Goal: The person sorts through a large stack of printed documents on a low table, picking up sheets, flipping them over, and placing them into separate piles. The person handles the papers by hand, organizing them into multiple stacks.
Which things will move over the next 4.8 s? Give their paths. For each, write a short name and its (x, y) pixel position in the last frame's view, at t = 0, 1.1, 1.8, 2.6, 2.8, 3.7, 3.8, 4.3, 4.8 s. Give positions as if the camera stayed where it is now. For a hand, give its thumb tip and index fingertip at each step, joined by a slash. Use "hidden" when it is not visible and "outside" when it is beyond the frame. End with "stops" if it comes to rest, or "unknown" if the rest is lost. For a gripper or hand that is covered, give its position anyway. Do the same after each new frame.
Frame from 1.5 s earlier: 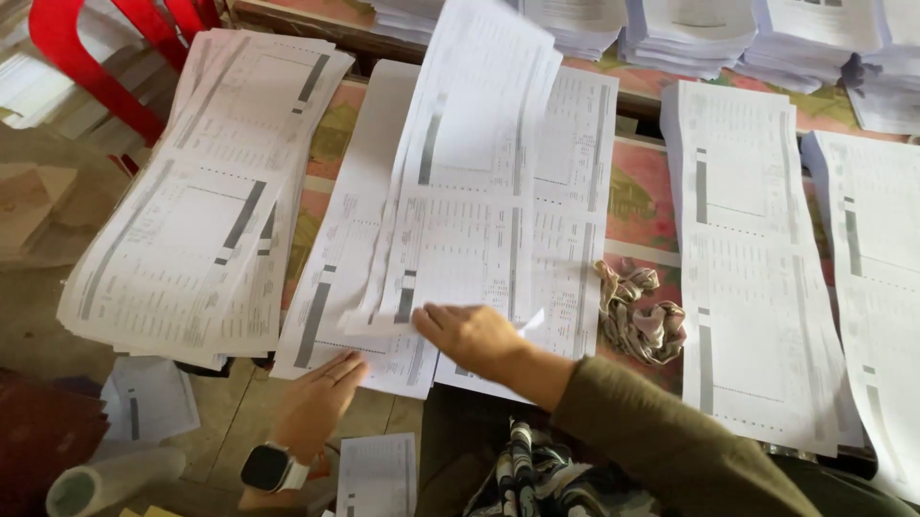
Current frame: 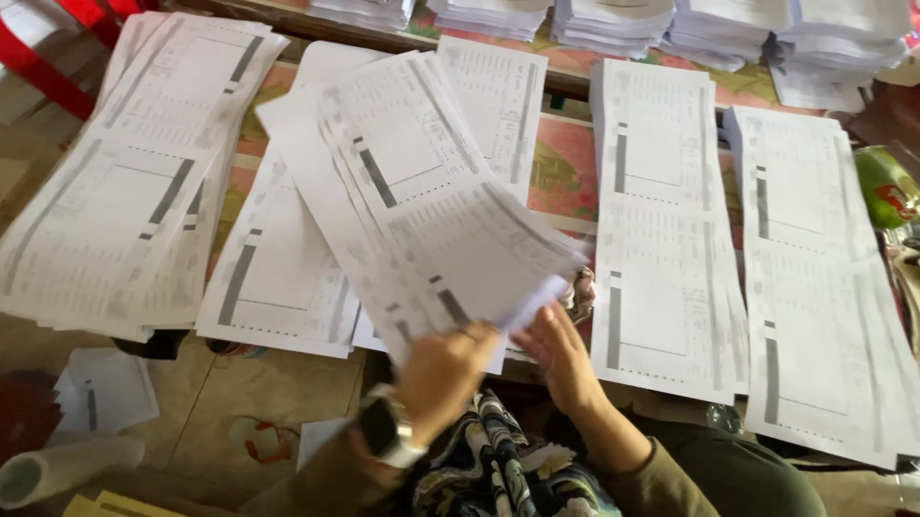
bunch of long printed forms: (424, 208) (618, 272) (602, 278) (486, 273) (337, 128) (162, 164) (165, 162) (156, 151) (156, 151)
crumpled patterned cloth: (581, 293) (581, 293) (581, 293) (581, 293) (581, 293) (581, 293) (581, 293) (558, 283) (568, 293)
left hand: (494, 345)/(490, 344) (384, 242)/(365, 211) (383, 278)/(370, 253) (252, 356)/(264, 362) (142, 311)/(154, 332) (108, 271)/(96, 273) (110, 272)/(94, 287) (185, 251)/(180, 244) (562, 301)/(580, 282)
right hand: (542, 312)/(530, 285) (878, 373)/(883, 368) (821, 363)/(830, 368) unknown

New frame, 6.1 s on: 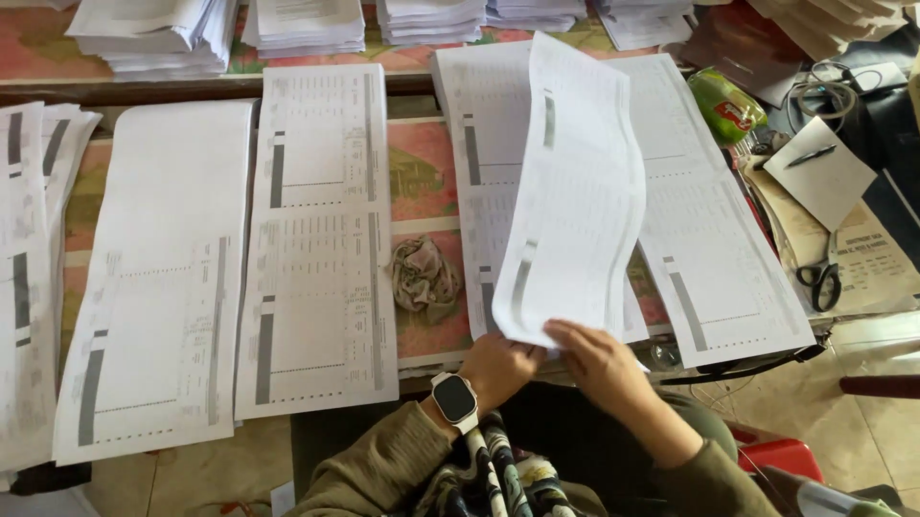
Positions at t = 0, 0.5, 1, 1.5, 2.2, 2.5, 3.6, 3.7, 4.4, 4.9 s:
bunch of long printed forms: (578, 201) (573, 151) (292, 172) (279, 215) (336, 249) (296, 84) (157, 298) (170, 300) (167, 240) (135, 272)
left hand: (534, 357)/(532, 350) (327, 397)/(306, 344) (297, 406)/(299, 401) (296, 402)/(294, 402) (144, 423)/(119, 378) (151, 454)/(140, 422) (159, 471)/(146, 454) (167, 475)/(152, 455) (97, 451)/(93, 445) (142, 443)/(149, 434)
right hand: (564, 349)/(550, 328) (645, 156)/(659, 166) (337, 293)/(295, 279) (355, 278)/(328, 261) (399, 235)/(390, 229) (375, 49)/(396, 41) (240, 334)/(232, 326) (247, 332)/(240, 323) (237, 241)/(231, 242) (202, 398)/(172, 401)

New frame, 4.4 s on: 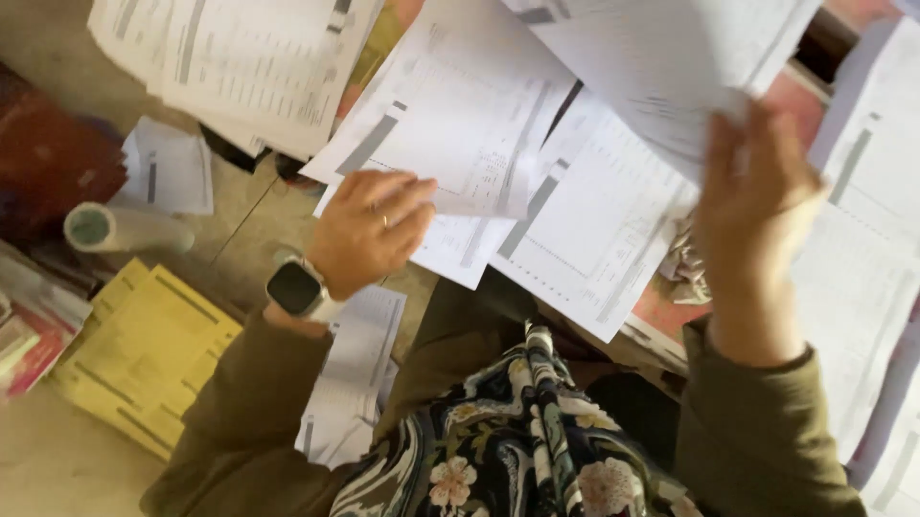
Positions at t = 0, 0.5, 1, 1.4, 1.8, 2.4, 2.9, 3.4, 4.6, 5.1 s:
bunch of long printed forms: (647, 65) (552, 73) (593, 101) (611, 133) (674, 207) (762, 301) (755, 315) (766, 287) (785, 301) (735, 286)
left hand: (427, 216)/(435, 211) (456, 235)/(471, 234) (574, 300)/(587, 289) (483, 225)/(477, 187) (455, 152)/(442, 99) (541, 152)/(539, 120) (548, 215)/(534, 168) (576, 230)/(554, 173) (561, 221)/(542, 172) (488, 231)/(474, 238)
right hand: (722, 125)/(717, 123) (527, 236)/(513, 223) (638, 287)/(601, 268) (679, 299)/(669, 284) (822, 386)/(807, 369) outside outside outside outside unknown

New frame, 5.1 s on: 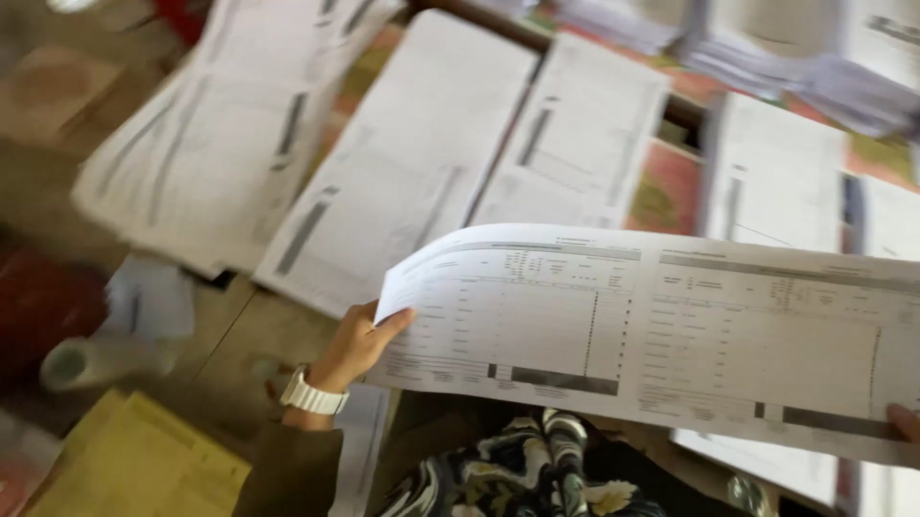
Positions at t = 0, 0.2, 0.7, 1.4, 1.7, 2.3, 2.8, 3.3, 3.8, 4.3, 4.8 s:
bunch of long printed forms: (647, 330) (528, 294) (131, 31) (220, 83) (254, 82) stops
crumpled patterned cloth: hidden hidden (614, 301) (614, 301) (628, 303) (642, 381) (651, 345) (646, 326) (646, 305) (660, 322) (660, 322)
left hand: (409, 313)/(401, 321) (335, 338)/(338, 336) (91, 156)/(71, 151) (129, 201)/(120, 204) (118, 229)/(101, 226) (631, 367)/(642, 356) (633, 416)/(641, 411) (563, 364)/(572, 365) (567, 364)/(573, 364) (660, 376)/(668, 362) (713, 455)/(744, 437)

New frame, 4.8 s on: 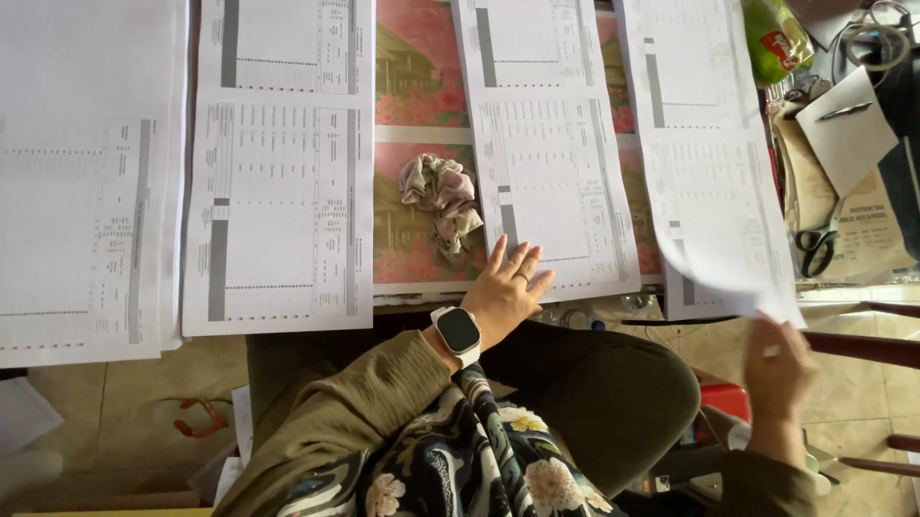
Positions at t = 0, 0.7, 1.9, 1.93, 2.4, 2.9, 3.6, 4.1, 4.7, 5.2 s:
bunch of long printed forms: (707, 151) (570, 131) (312, 83) (312, 83) (295, 186) (327, 50) outside outside (192, 190) (442, 203)
left hand: (534, 301)/(551, 272) (512, 305)/(516, 305) (244, 338)/(248, 334) (242, 341)/(250, 334) (233, 318)/(229, 319) (28, 327)/outside (8, 363)/(3, 342) (31, 348)/(26, 338) (351, 332)/(355, 318) (123, 209)/outside
right hand: (767, 326)/(758, 323) (541, 315)/(533, 305) (295, 232)/(251, 224) (285, 249)/(246, 241) (253, 341)/(224, 299) outside outside (79, 322)/(50, 307) (373, 291)/(354, 275) (657, 252)/(666, 258)

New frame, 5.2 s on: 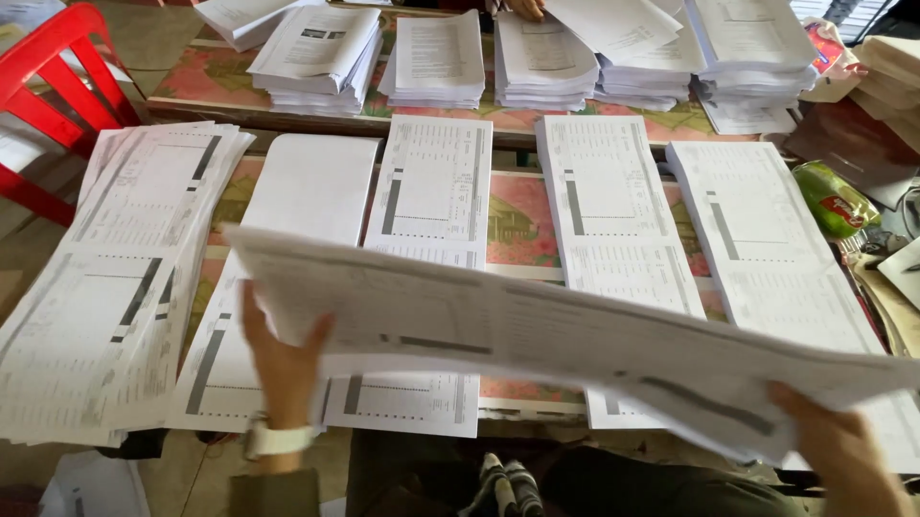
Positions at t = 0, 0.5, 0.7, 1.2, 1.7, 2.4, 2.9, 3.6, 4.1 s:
bunch of long printed forms: (553, 327) (573, 382) (568, 404) (573, 356) (478, 365) (62, 219) (54, 265) outside outside
left hand: (335, 317)/(257, 283) (334, 351)/(322, 332) (347, 358)/(339, 339) (347, 376)/(343, 383) (281, 413)/(292, 404) (19, 393)/(22, 398) (72, 378)/(64, 381) outside outside
right hand: (749, 385)/(761, 394) (802, 405)/(799, 418) (768, 409)/(768, 403) (763, 408)/(762, 411) (708, 347)/(714, 343) (401, 157)/(382, 157) (470, 326)/(466, 317) (491, 332)/(481, 330) (485, 343)/(478, 339)

